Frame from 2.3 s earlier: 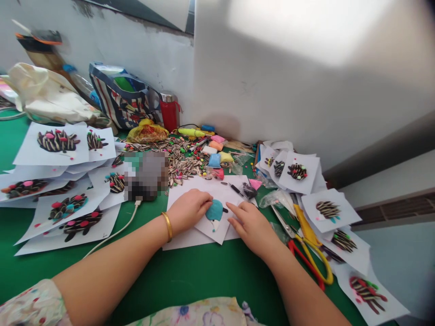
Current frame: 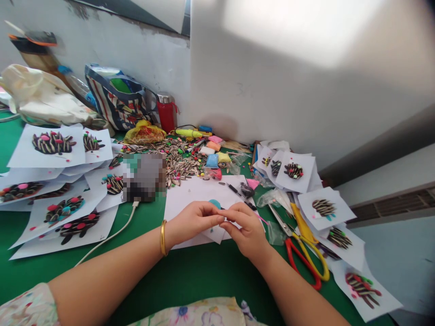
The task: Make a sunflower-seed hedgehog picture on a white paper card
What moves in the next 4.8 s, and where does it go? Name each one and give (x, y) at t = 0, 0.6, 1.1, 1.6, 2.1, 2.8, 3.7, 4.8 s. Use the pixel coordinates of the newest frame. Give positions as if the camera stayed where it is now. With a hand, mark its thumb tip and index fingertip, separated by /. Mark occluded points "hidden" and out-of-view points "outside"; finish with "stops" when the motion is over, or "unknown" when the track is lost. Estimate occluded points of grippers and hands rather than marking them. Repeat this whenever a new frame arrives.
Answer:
left hand: (225, 220)/(224, 223) (227, 221)/(223, 224) (223, 210)/(222, 222) (225, 215)/(224, 220) (224, 214)/(222, 219) (210, 220)/(214, 196) stops
right hand: (222, 222)/(217, 212) (222, 222)/(218, 218) (224, 219)/(222, 216) (224, 217)/(220, 214) (223, 218)/(219, 211) (223, 220)/(220, 217) (230, 224)/(219, 219) (230, 228)/(220, 220)

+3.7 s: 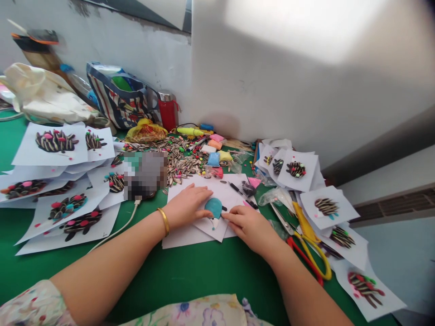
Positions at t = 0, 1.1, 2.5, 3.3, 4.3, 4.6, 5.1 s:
pink plastic sculpting tool: hidden hidden (249, 206) (233, 206) (230, 211) (229, 211) (228, 217)
left hand: (212, 216)/(215, 196) (212, 215)/(216, 196) (215, 225)/(219, 201) (215, 237)/(222, 226) stops
right hand: (231, 222)/(221, 217) (232, 226)/(222, 219) (256, 208)/(255, 209) (239, 208)/(233, 207) (236, 214)/(232, 215) (235, 214)/(231, 214) (232, 218)/(227, 218)

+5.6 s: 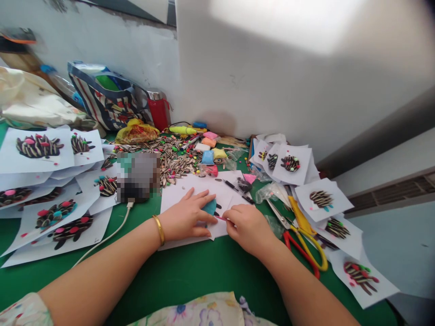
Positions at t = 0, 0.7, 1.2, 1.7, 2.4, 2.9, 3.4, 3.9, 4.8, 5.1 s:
pink plastic sculpting tool: (222, 218) (232, 201) hidden hidden hidden hidden hidden (230, 194) (227, 203) (223, 207)
right hand: (229, 220)/(224, 221) (242, 205)/(236, 201) (229, 217)/(218, 206) (230, 218)/(217, 210) (228, 221)/(214, 214) (231, 217)/(218, 206) (231, 220)/(216, 213) (236, 206)/(232, 201) (232, 209)/(227, 203) (228, 212)/(223, 206)

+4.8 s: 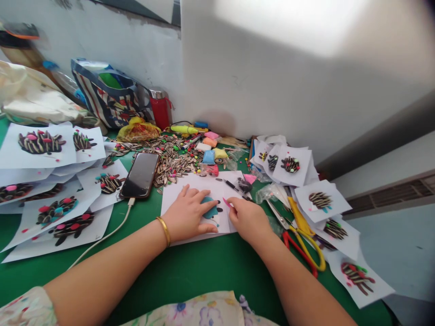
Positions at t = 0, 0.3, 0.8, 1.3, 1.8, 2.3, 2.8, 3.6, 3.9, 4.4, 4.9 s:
pink plastic sculpting tool: (227, 203) (223, 206) (227, 211) (222, 214) (226, 214) (229, 208) (227, 212) (229, 201) (229, 204) (223, 206) (223, 207)
left hand: (217, 231)/(219, 203) (217, 231)/(218, 203) (217, 235)/(221, 206) (217, 241)/(221, 211) (220, 243)/(223, 211) (221, 243)/(225, 211) (223, 242)/(226, 209) (216, 227)/(219, 190) (208, 233)/(217, 190) unknown
right hand: (233, 208)/(227, 202) (229, 211)/(224, 206) (234, 217)/(229, 214) (229, 221)/(224, 219) (233, 219)/(229, 217) (236, 213)/(228, 205) (233, 218)/(226, 211) (238, 205)/(232, 202) (236, 204)/(233, 206) (230, 206)/(226, 207) (228, 207)/(226, 208)

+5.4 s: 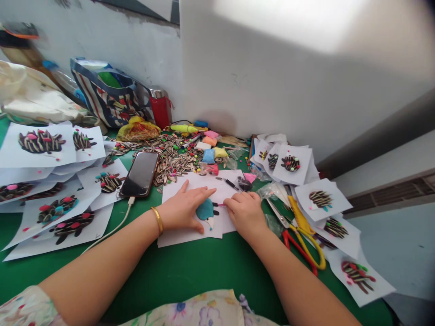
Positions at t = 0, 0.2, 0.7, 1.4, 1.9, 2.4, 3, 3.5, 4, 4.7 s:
pink plastic sculpting tool: (222, 205) (222, 204) (223, 204) (224, 213) (224, 214) (223, 214) (223, 213) (235, 198) (232, 202) hidden
right hand: (228, 205)/(225, 206) (228, 205)/(226, 206) (229, 204)/(225, 205) (229, 211)/(227, 215) (229, 212)/(226, 216) (228, 212)/(226, 216) (228, 211)/(226, 215) (244, 203)/(236, 195) (240, 204)/(232, 199) (233, 210)/(222, 204)

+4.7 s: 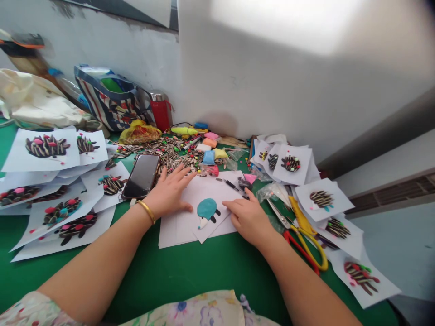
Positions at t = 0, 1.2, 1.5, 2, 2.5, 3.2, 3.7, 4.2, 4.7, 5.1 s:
small green clay piece: hidden hidden hidden hidden hidden hidden (237, 192) (236, 199) (234, 196) (229, 197)
left hand: (193, 207)/(198, 174) (186, 181)/(183, 168) (190, 176)/(181, 162) (178, 154)/(180, 152) (186, 149)/(183, 150) (209, 149)/(208, 156) (242, 186)/(233, 192) (239, 191)/(231, 201) (235, 192)/(232, 192) (233, 200)/(229, 195)
right hand: (234, 211)/(222, 205) (232, 211)/(223, 208) (233, 211)/(223, 208) (233, 211)/(223, 207) (233, 211)/(223, 207) (231, 209)/(223, 205) (235, 201)/(238, 190) (239, 199)/(235, 198) (238, 199)/(238, 199) (235, 203)/(234, 200)

